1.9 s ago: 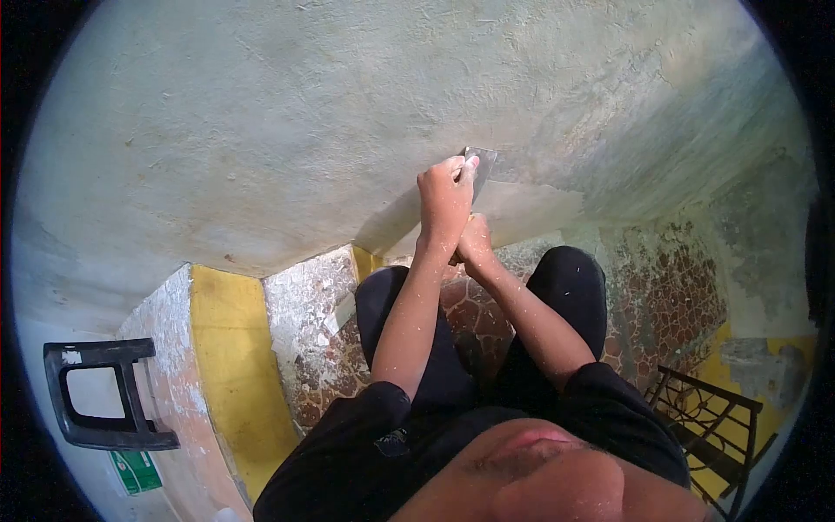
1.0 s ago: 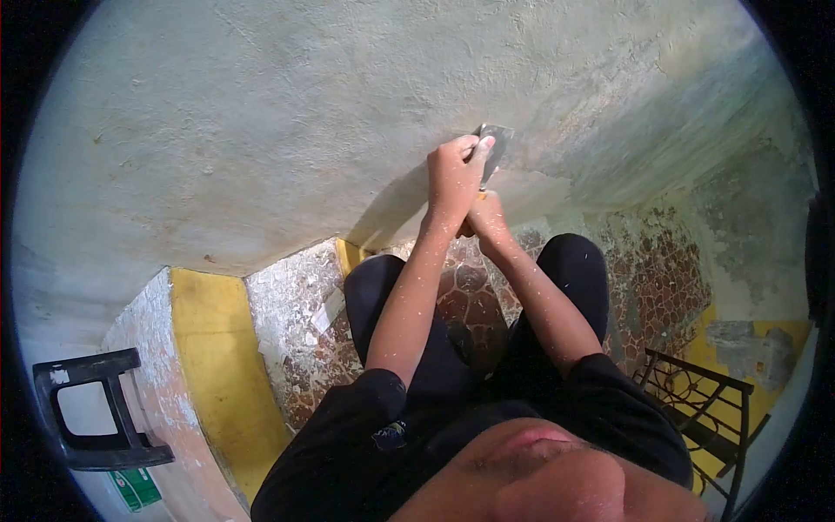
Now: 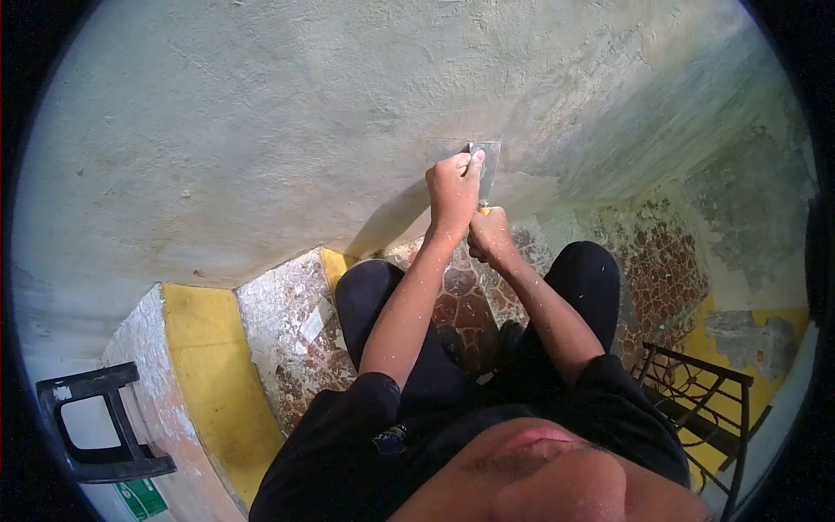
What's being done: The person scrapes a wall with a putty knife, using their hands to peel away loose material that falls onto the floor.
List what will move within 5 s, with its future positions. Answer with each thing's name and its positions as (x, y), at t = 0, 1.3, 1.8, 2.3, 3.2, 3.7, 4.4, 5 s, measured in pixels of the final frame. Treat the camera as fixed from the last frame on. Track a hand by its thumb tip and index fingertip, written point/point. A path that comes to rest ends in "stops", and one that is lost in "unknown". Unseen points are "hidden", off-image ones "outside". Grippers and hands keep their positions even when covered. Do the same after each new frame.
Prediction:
metal putty knife with yellow handle: (484, 188) (465, 187) (466, 183) (528, 130) (458, 188) (458, 179) (455, 180) (452, 201)
left hand: (479, 154)/(475, 170) (461, 148)/(448, 170) (462, 151)/(452, 168) (450, 130)/(467, 143) (450, 155)/(446, 168) (452, 147)/(445, 158) (447, 155)/(446, 165) (442, 174)/(437, 192)
right hand: (466, 209)/(475, 224) (440, 207)/(454, 225) (439, 201)/(450, 222) (495, 149)/(498, 164) (439, 210)/(447, 227) (424, 203)/(431, 220) (437, 197)/(444, 216) (435, 215)/(438, 237)

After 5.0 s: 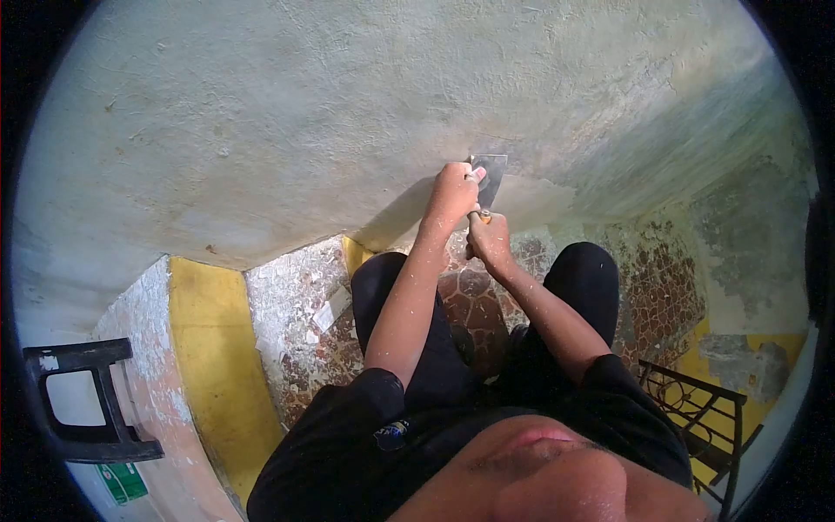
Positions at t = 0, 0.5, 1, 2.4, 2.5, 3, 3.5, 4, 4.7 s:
metal putty knife with yellow handle: (487, 198) (495, 201) (492, 202) (494, 183) (494, 189) (485, 202) (487, 204) (486, 204) (483, 195)
left hand: (480, 171)/(473, 188) (482, 174)/(480, 191) (475, 169)/(477, 186) (494, 159)/(479, 170) (490, 164)/(476, 180) (477, 172)/(467, 192) (478, 175)/(470, 192) (478, 173)/(471, 191) (470, 162)/(467, 176)
right hand: (468, 211)/(470, 232) (482, 211)/(481, 220) (483, 209)/(488, 219) (467, 194)/(467, 215) (469, 202)/(470, 221) (469, 213)/(472, 233) (475, 217)/(477, 235) (474, 217)/(476, 236) (470, 205)/(476, 229)

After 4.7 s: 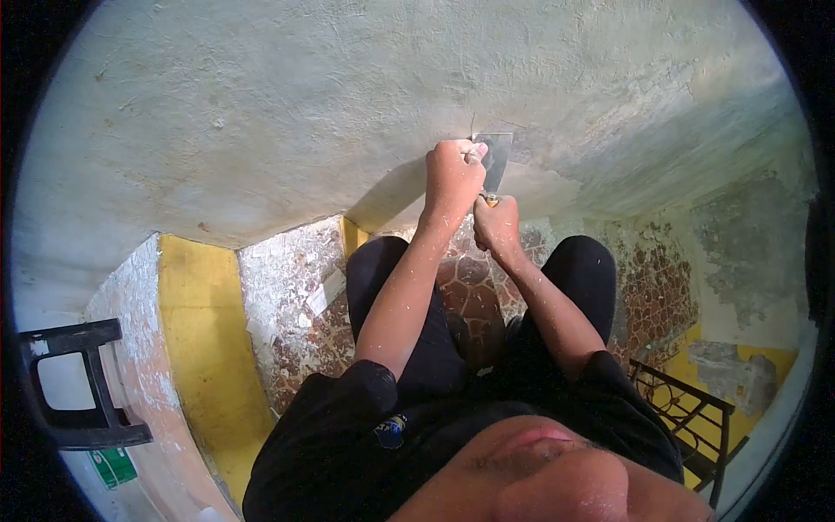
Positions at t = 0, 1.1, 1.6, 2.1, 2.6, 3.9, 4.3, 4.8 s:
metal putty knife with yellow handle: (492, 183) (490, 163) (491, 186) (490, 189) (489, 190) (486, 188) (491, 177) (491, 178)
left hand: (481, 147)/(477, 161) (490, 121)/(477, 135) (484, 146)/(474, 165) (486, 151)/(475, 175) (486, 150)/(477, 172) (484, 147)/(473, 168) (485, 133)/(475, 155) (485, 136)/(478, 153)
right hand: (477, 192)/(481, 216) (462, 176)/(467, 198) (473, 202)/(476, 221) (475, 207)/(476, 225) (474, 207)/(482, 223) (469, 203)/(474, 221) (473, 196)/(473, 215) (477, 194)/(477, 214)

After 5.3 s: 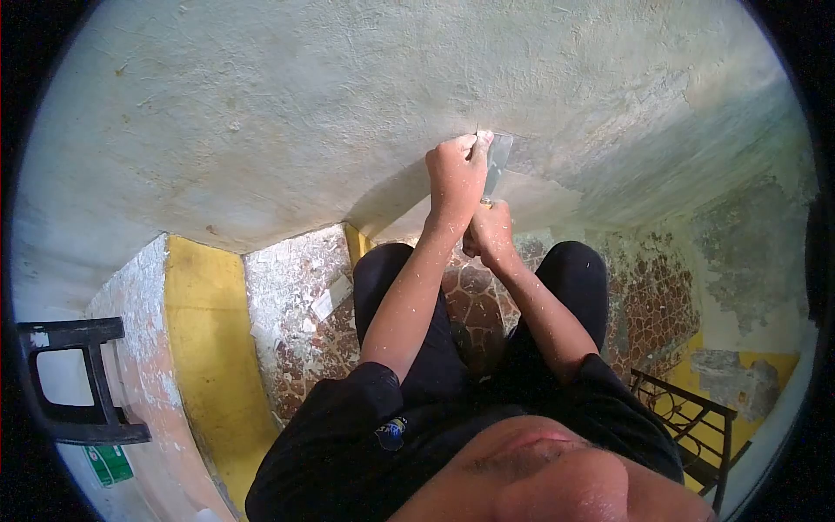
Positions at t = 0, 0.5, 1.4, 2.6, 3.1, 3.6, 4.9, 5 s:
metal putty knife with yellow handle: (489, 184) (501, 176) (519, 150) (488, 186) (487, 188) (489, 184) (513, 188) (516, 188)
left hand: (488, 134)/(476, 156) (500, 126)/(484, 144) (516, 103)/(500, 118) (485, 142)/(479, 157) (487, 145)/(478, 167) (486, 137)/(476, 150) (522, 157)/(503, 171) (523, 157)/(506, 170)
right hand: (467, 199)/(472, 219) (469, 188)/(472, 207) (479, 166)/(482, 188) (465, 198)/(474, 221) (467, 203)/(466, 225) (460, 193)/(467, 219) (486, 195)/(488, 218) (493, 198)/(495, 218)

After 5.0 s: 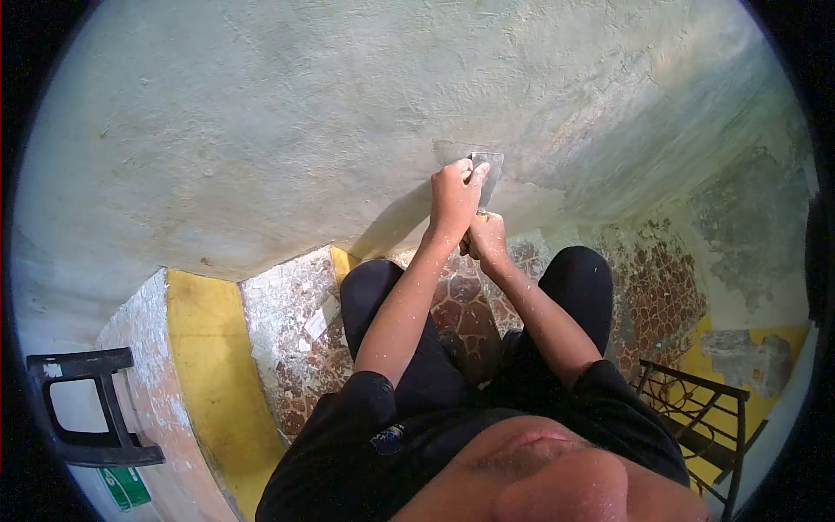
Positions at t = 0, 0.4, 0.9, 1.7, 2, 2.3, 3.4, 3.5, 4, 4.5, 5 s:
metal putty knife with yellow handle: (484, 197) (483, 199) (479, 190) (567, 145) (477, 183) (471, 192) (543, 127) (556, 129) (481, 189) (492, 180) (524, 153)
left hand: (486, 165)/(470, 181) (479, 161)/(478, 173) (477, 155)/(473, 164) (530, 149)/(531, 140) (471, 158)/(467, 160) (472, 163)/(469, 166) (537, 111)/(534, 114) (552, 124)/(548, 122) (476, 163)/(474, 168) (491, 151)/(487, 157) (525, 126)/(520, 126)
right hand: (464, 209)/(467, 228) (474, 209)/(496, 183) (474, 202)/(488, 166) (554, 149)/(575, 128) (471, 197)/(489, 165) (456, 206)/(476, 173) (489, 155)/(532, 121) (522, 128)/(567, 98) (456, 203)/(488, 167) (466, 196)/(494, 161) (506, 168)/(534, 132)

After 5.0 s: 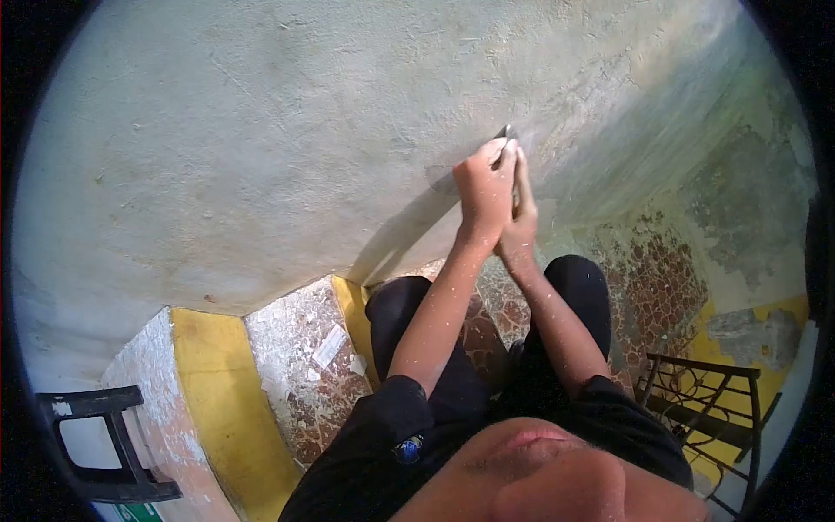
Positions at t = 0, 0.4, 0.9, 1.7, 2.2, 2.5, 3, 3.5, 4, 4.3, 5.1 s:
metal putty knife with yellow handle: (514, 171) (477, 207) (484, 202) (518, 186) (485, 212) (491, 205) (495, 206) (508, 185) (501, 200) (498, 197) (499, 193)
left hand: (512, 145)/(508, 144) (475, 181)/(472, 186) (480, 175)/(478, 186) (517, 160)/(512, 163) (485, 186)/(479, 195) (487, 180)/(480, 198) (490, 177)/(489, 191) (509, 152)/(500, 158) (499, 173)/(490, 185) (495, 173)/(486, 187) (500, 162)/(495, 169)
right hand: (497, 187)/(522, 148) (472, 221)/(487, 189) (478, 219)/(491, 184) (506, 193)/(525, 162) (481, 222)/(494, 189) (490, 216)/(501, 184) (494, 217)/(505, 185) (486, 189)/(516, 155) (472, 216)/(508, 179) (470, 216)/(506, 177) (474, 204)/(507, 167)

